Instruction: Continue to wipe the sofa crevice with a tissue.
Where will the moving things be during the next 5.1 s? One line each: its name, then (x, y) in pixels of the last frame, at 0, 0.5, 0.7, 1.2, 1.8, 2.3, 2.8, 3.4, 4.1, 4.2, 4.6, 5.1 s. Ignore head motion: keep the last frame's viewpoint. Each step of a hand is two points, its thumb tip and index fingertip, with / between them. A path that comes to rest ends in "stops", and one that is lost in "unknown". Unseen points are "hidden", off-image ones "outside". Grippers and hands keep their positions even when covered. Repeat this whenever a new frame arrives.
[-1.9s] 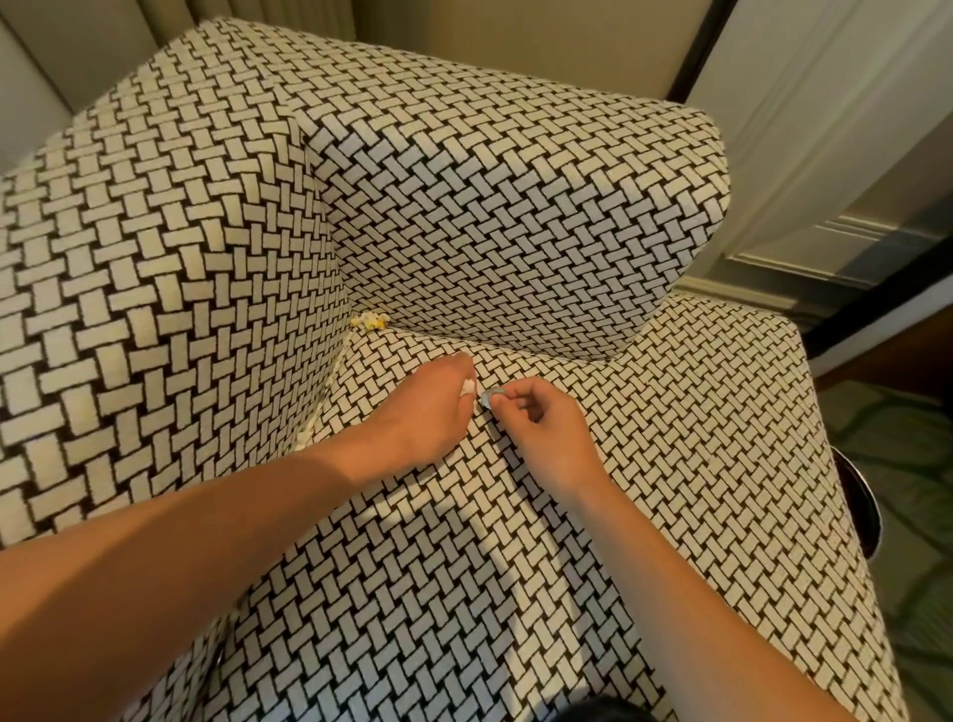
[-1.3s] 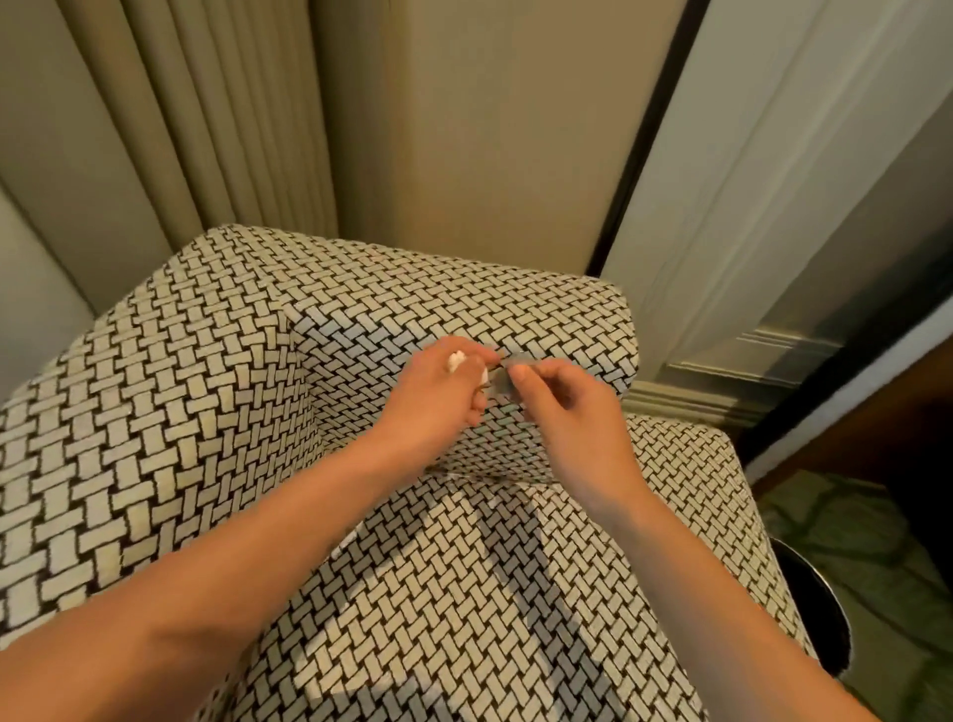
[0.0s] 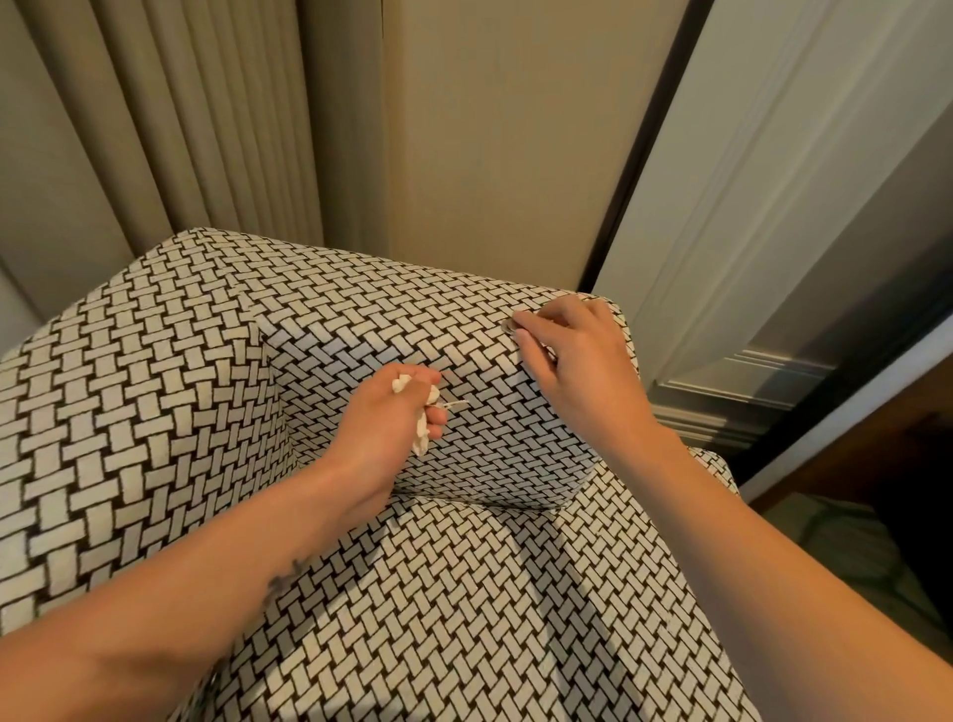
bunch of white tissue scraps: (420, 409) (421, 410) (425, 415) (418, 417) (376, 445) (320, 521) (314, 523) (323, 518) (348, 558) (348, 556) (349, 529) (363, 540)
crumpled white and yellow wrapper: (316, 486) (316, 486) (316, 486) (316, 486) (316, 486) (316, 486) (316, 486) (323, 479) (363, 522) (357, 518) (360, 518) (354, 543)
left hand: (424, 372)/(443, 375) (421, 378)/(440, 377) (426, 379)/(445, 379) (415, 381)/(437, 379) (368, 413)/(385, 406) (291, 513)/(316, 487) (287, 514)/(311, 508) (276, 511)/(315, 507) (345, 511)/(352, 507) (337, 521)/(345, 506) (329, 503)/(330, 497) (310, 522)/(338, 504)
right hand: (522, 331)/(517, 314) (509, 320)/(507, 307) (516, 331)/(521, 310) (474, 383)/(471, 353) (393, 452)/(377, 424) (358, 500)/(346, 479) (303, 493)/(340, 507) (329, 476)/(337, 503) (364, 538)/(347, 506) (372, 533)/(353, 505) (387, 527)/(360, 504) (392, 519)/(371, 518)

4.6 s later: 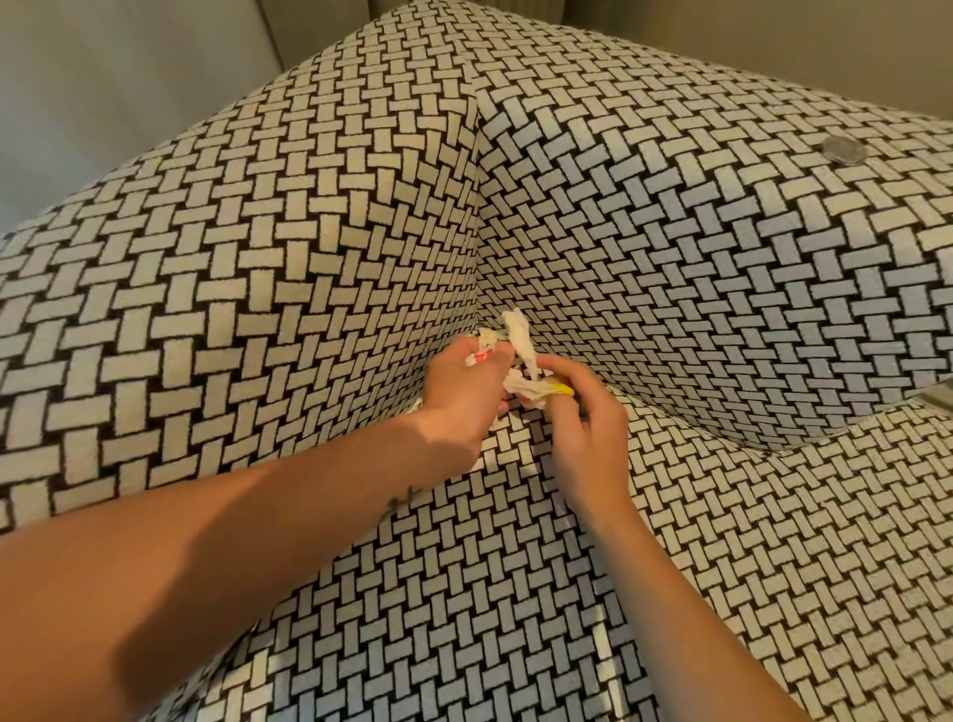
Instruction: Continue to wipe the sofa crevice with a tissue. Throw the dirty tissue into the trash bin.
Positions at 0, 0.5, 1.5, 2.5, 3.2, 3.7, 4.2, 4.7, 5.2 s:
bunch of white tissue scraps: (514, 381) (526, 396) (508, 385) outside outside outside hidden hidden hidden
crumpled white and yellow wrapper: (529, 372) (517, 394) (503, 418) outside outside outside hidden hidden hidden
left hand: (501, 347)/(502, 343) (478, 359)/(509, 350) (500, 372)/(529, 349) outside outside outside outside (852, 650)/(852, 617) (439, 427)/(480, 433)
right hand: (557, 390)/(532, 357) (562, 386)/(540, 376) (514, 396)/(502, 376) outside outside outside outside outside/(895, 643) (524, 487)/(518, 428)

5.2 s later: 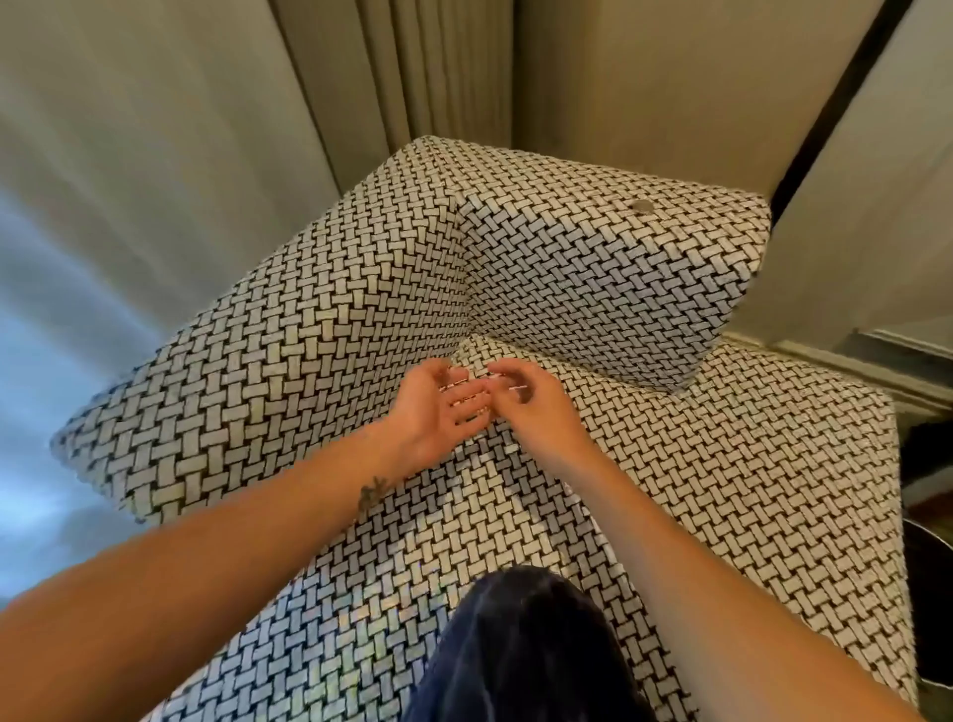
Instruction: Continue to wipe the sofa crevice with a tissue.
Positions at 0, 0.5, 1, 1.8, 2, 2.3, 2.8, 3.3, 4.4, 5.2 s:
crumpled white tissue wad: hidden hidden hidden (460, 346) (459, 343) (459, 341) (460, 350) (468, 347) (481, 363) (451, 380)
left hand: (447, 366)/(470, 374) (450, 350)/(465, 346) (441, 359)/(461, 361) (442, 351)/(463, 360) (444, 350)/(464, 360) (449, 348)/(468, 360) (448, 339)/(468, 350) (452, 340)/(465, 353) (466, 372)/(483, 357) (454, 379)/(459, 380)
right hand: (494, 393)/(489, 365) (479, 336)/(472, 328) (450, 349)/(467, 338) (454, 341)/(463, 345) (457, 343)/(465, 349) (462, 341)/(466, 344) (456, 350)/(460, 345) (474, 349)/(477, 349) (477, 375)/(486, 346) (472, 374)/(471, 356)

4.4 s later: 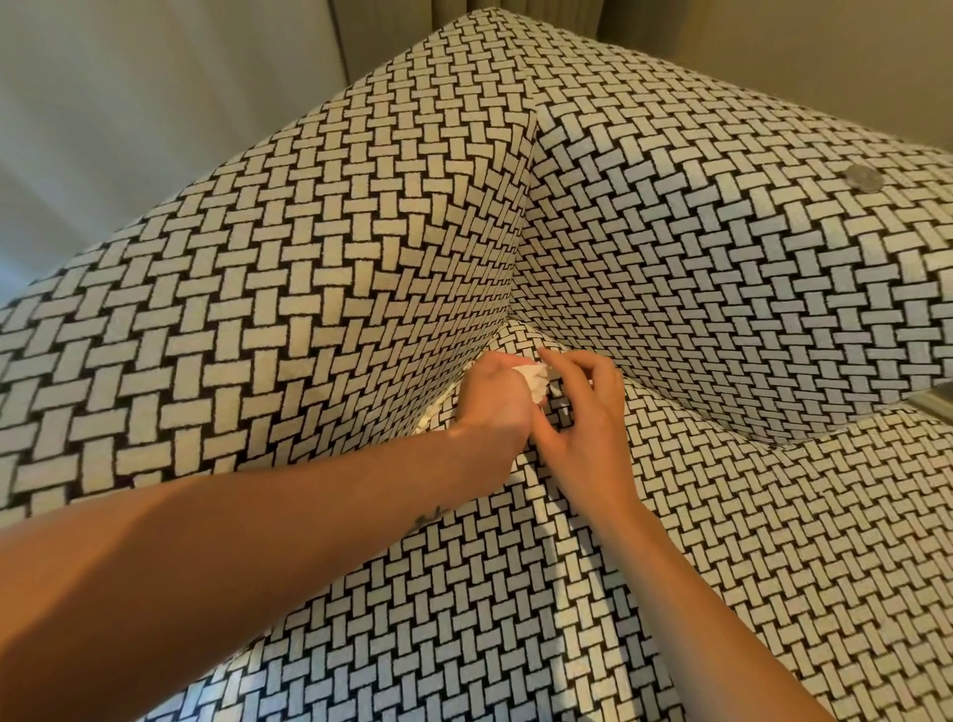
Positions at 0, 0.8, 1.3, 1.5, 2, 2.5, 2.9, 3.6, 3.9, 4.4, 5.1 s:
crumpled white tissue wad: (532, 380) (483, 392) (487, 409) (496, 408) (503, 416) (501, 408) (501, 408) (502, 407) (489, 402) hidden hidden
left hand: (509, 391)/(535, 370) (489, 395)/(493, 392) (462, 404)/(479, 399) (473, 403)/(490, 396) (480, 402)/(494, 395) (478, 402)/(494, 389) (488, 400)/(513, 394) (475, 397)/(497, 385) (470, 392)/(491, 382) (491, 406)/(507, 400) (456, 401)/(467, 396)
right hand: (527, 400)/(542, 354) (515, 389)/(511, 356) (506, 395)/(503, 366) (507, 403)/(495, 376) (520, 371)/(520, 375) (536, 370)/(522, 383) (499, 403)/(494, 401) (519, 373)/(521, 374) (510, 384)/(503, 389) (491, 414)/(502, 408) (466, 372)/(478, 345)

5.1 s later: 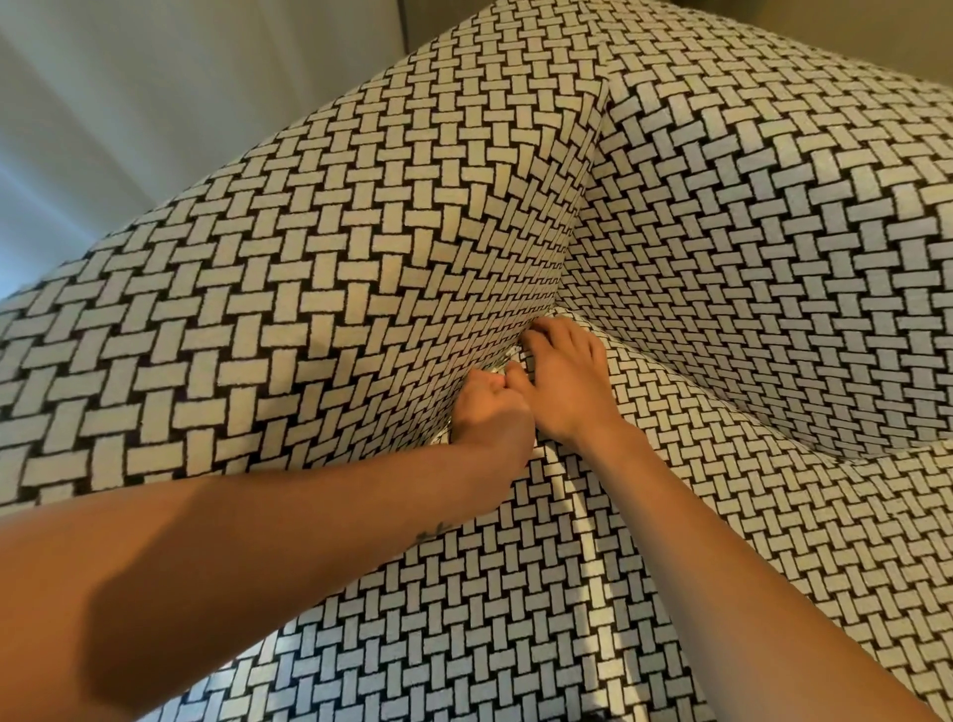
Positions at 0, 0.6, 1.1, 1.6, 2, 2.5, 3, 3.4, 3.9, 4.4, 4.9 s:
silver coin: hidden hidden hidden hidden hidden hidden (515, 351) (553, 354) (551, 394) (549, 436) (629, 460)
crumpled white tissue wad: hidden hidden hidden hidden hidden hidden (498, 436) (503, 434) (507, 432) (523, 430) (588, 452)
left hand: (500, 385)/(511, 381) (503, 396)/(511, 379) (506, 390)/(518, 390) (500, 394)/(514, 392) (498, 390)/(511, 393) (496, 401)/(511, 403) (509, 426)/(514, 428) (504, 405)/(523, 430) (514, 390)/(534, 423) (524, 389)/(525, 413) (593, 413)/(604, 457)
right hand: (511, 357)/(523, 330) (490, 360)/(509, 348) (495, 359)/(503, 352) (491, 358)/(510, 358) (504, 351)/(503, 357) (501, 355)/(509, 360) (500, 359)/(505, 368) (531, 358)/(522, 366) (523, 421)/(519, 405) (543, 454)/(542, 414) (632, 468)/(625, 453)

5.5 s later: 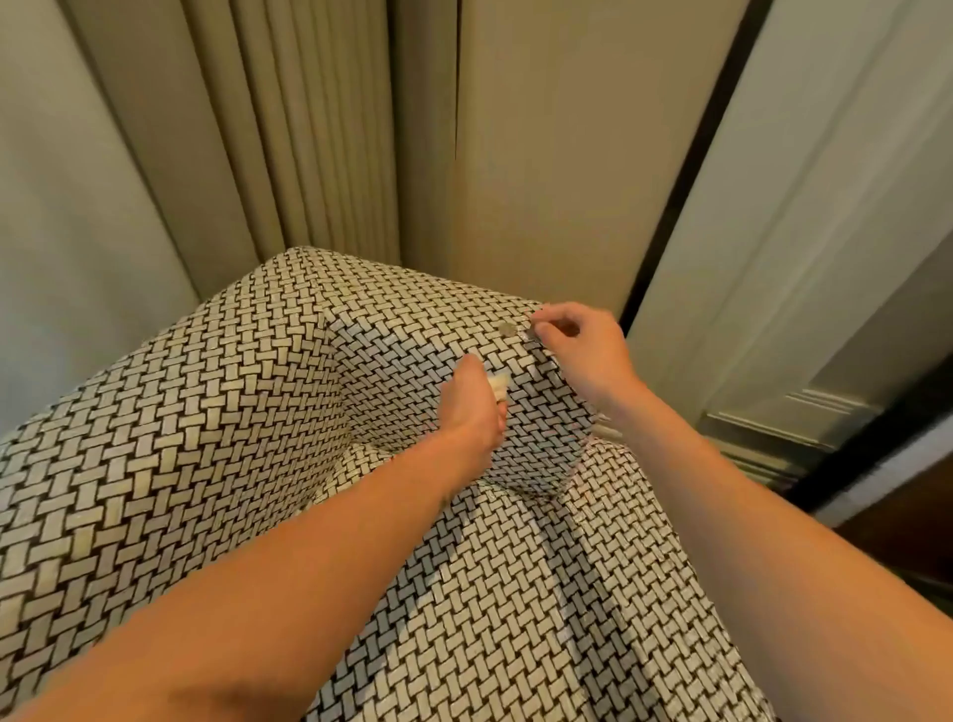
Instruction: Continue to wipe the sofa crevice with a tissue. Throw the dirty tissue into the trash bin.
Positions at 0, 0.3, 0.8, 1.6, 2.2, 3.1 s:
crumpled white tissue wad: (499, 386) (506, 375) (628, 451) (853, 700) outside hidden
left hand: (478, 368)/(503, 388) (492, 363)/(512, 370) (628, 441)/(663, 450) (856, 672)/(879, 699) (808, 637)/(803, 643) (437, 626)/(500, 636)
right hand: (537, 325)/(526, 318) (532, 323)/(527, 321) (633, 451)/(620, 423) outside/(845, 702) (867, 717)/(852, 692) (456, 661)/(427, 652)

